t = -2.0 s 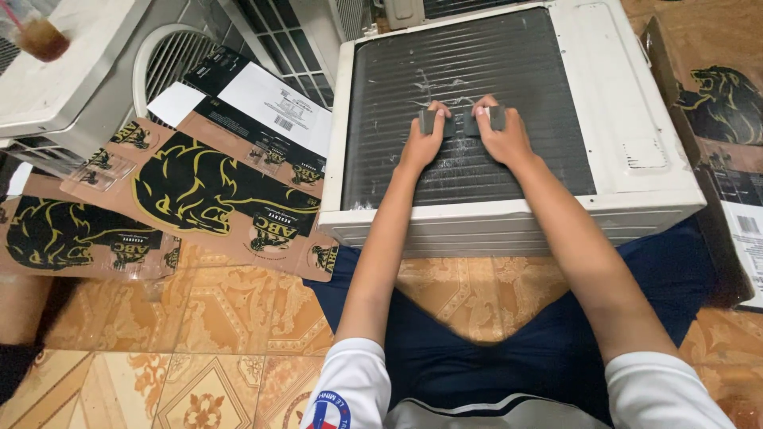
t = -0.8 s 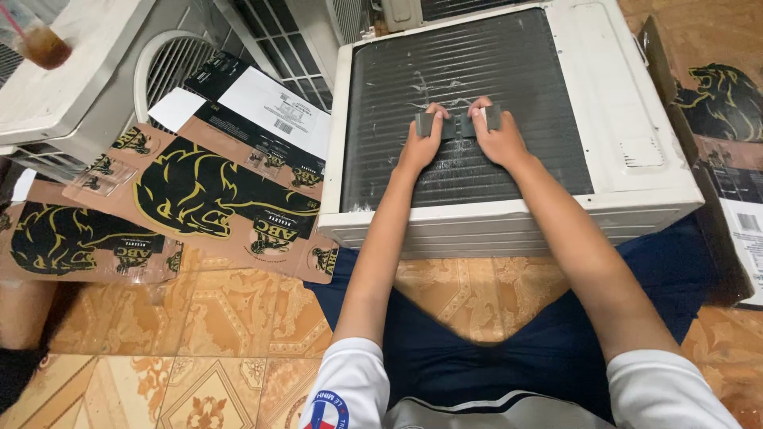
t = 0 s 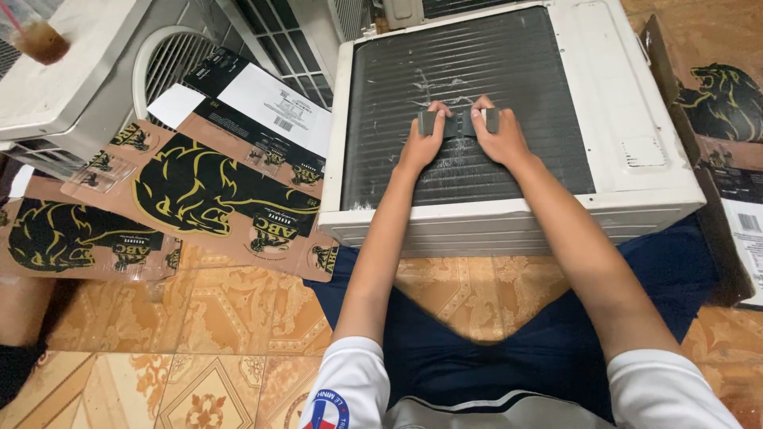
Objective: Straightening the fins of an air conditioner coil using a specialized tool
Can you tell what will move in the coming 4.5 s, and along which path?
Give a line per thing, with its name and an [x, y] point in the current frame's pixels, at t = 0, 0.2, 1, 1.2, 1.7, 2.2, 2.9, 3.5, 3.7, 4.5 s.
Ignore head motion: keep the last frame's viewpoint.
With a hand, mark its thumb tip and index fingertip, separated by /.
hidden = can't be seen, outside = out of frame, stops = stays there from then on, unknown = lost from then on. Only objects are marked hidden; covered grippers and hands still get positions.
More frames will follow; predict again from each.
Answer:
right hand: [475, 114]/[470, 117] [475, 113]/[472, 118] [481, 106]/[476, 116] [485, 104]/[477, 116] [482, 102]/[477, 109] [481, 102]/[475, 115] [481, 102]/[473, 114] [481, 104]/[474, 117] [480, 104]/[474, 118] [489, 96]/[482, 106]

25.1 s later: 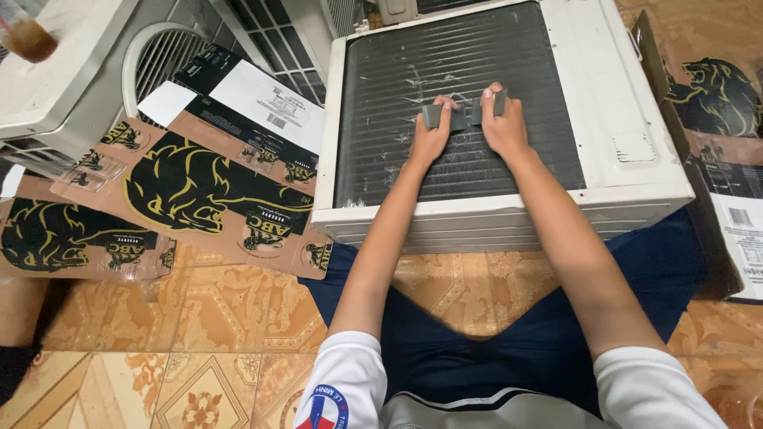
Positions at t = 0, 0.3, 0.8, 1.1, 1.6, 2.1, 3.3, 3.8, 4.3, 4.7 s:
grey flat fin-straightening tool: [496, 105] [494, 106] [494, 105] [502, 101] [495, 105] [496, 104] [503, 98] [501, 102] [511, 98] [503, 105]
right hand: [488, 89]/[483, 105] [485, 91]/[480, 105] [484, 90]/[479, 104] [495, 85]/[486, 98] [487, 88]/[482, 103] [490, 88]/[483, 103] [505, 80]/[499, 93] [494, 89]/[490, 99] [511, 83]/[507, 94] [495, 92]/[491, 102]

